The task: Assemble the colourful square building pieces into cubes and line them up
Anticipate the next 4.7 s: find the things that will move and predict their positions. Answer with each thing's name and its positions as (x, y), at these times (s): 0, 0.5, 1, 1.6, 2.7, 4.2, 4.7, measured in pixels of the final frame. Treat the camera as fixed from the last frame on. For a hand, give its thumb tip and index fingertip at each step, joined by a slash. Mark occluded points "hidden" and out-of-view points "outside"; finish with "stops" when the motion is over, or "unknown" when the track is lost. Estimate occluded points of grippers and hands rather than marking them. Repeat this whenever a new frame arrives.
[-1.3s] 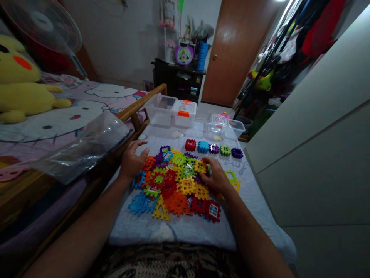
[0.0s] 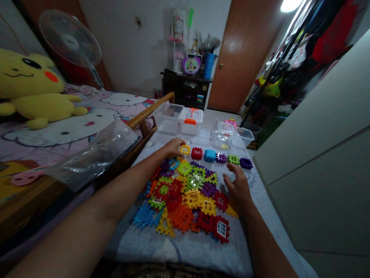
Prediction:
light blue square window piece: (174, 164) (174, 164) (174, 164) (174, 164) (173, 171) (176, 164) (211, 151)
left hand: (183, 155)/(185, 147) (183, 158)/(186, 149) (183, 157)/(185, 151) (178, 153)/(181, 143) (174, 166)/(179, 163) (176, 172)/(181, 159) (210, 156)/(212, 146)

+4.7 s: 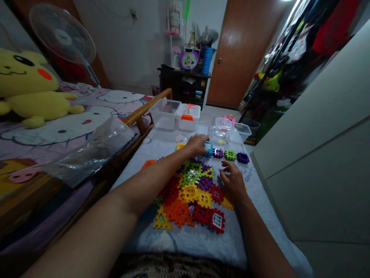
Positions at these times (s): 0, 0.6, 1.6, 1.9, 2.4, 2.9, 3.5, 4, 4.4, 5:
dark purple square frame piece: hidden hidden (177, 168) (196, 168) (207, 172) (208, 174) (214, 168) (200, 179) stops
left hand: (206, 151)/(209, 141) (207, 153)/(209, 142) (177, 175)/(181, 165) (196, 176)/(202, 164) (187, 161)/(192, 160) (190, 160)/(194, 156) (194, 176)/(201, 177) (160, 159)/(160, 156) (156, 158)/(155, 156) (156, 160)/(157, 158)
right hand: (221, 170)/(220, 164) (221, 170)/(219, 163) (218, 171)/(216, 165) (214, 172)/(213, 165) (205, 185)/(204, 168) (209, 182)/(207, 167) (212, 177)/(213, 162) (202, 187)/(198, 172) (201, 187)/(198, 171) (200, 186)/(198, 169)

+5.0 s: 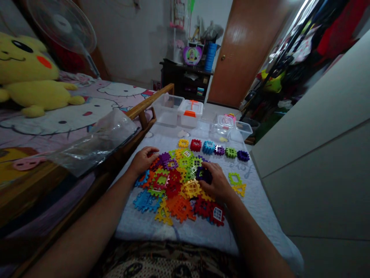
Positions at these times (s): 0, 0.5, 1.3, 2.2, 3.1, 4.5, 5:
dark purple square frame piece: (202, 174) (236, 157) (243, 154) (244, 153) (244, 153) hidden hidden
dark purple square lattice piece: (208, 166) (208, 166) (208, 166) (205, 162) (223, 165) (246, 153) (245, 153)
right hand: (201, 181)/(200, 164) (234, 163)/(235, 146) (244, 159)/(242, 145) (204, 166)/(201, 157) (226, 160)/(225, 157) (245, 155)/(247, 148) (243, 155)/(246, 147)

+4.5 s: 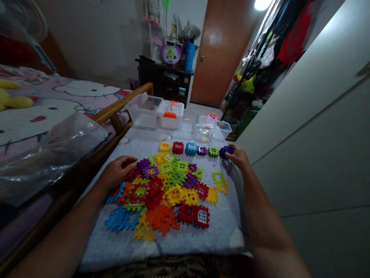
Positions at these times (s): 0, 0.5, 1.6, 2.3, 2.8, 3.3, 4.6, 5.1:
purple square building piece: (191, 181) (191, 181) (191, 179) (193, 176) (208, 169) (193, 173) (201, 174) (209, 164)
right hand: (226, 153)/(228, 146) (224, 153)/(227, 145) (199, 184)/(189, 170) (201, 182)/(194, 170) (212, 174)/(211, 165) (195, 184)/(189, 172) (196, 182)/(198, 171) (208, 171)/(207, 160)

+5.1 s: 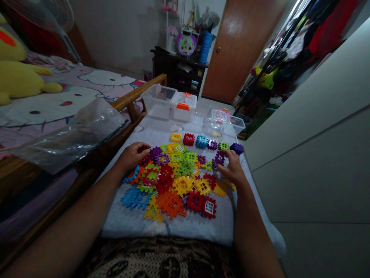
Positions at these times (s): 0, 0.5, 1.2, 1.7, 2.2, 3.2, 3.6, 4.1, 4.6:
purple square building piece: (220, 158) (218, 162) (218, 162) (218, 163) (217, 145) (215, 143) stops
right hand: (218, 165)/(218, 154) (221, 169)/(215, 157) (218, 168)/(216, 157) (218, 168)/(216, 159) (217, 151)/(217, 142) (215, 150)/(215, 139) (209, 171)/(207, 162) (213, 173)/(213, 170) (214, 177)/(213, 176)

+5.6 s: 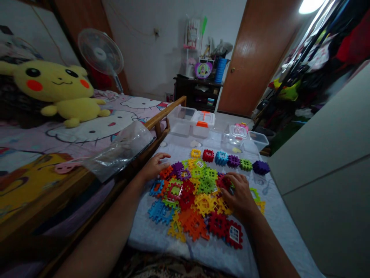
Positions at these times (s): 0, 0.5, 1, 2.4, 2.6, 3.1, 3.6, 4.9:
orange square building piece: (166, 171) (164, 162) (174, 157) (173, 157) (173, 157) (174, 156) hidden (184, 150)
left hand: (171, 163)/(171, 159) (168, 166)/(168, 155) (173, 160)/(179, 149) (170, 162)/(175, 151) (167, 163)/(173, 156) (172, 162)/(175, 155) unknown

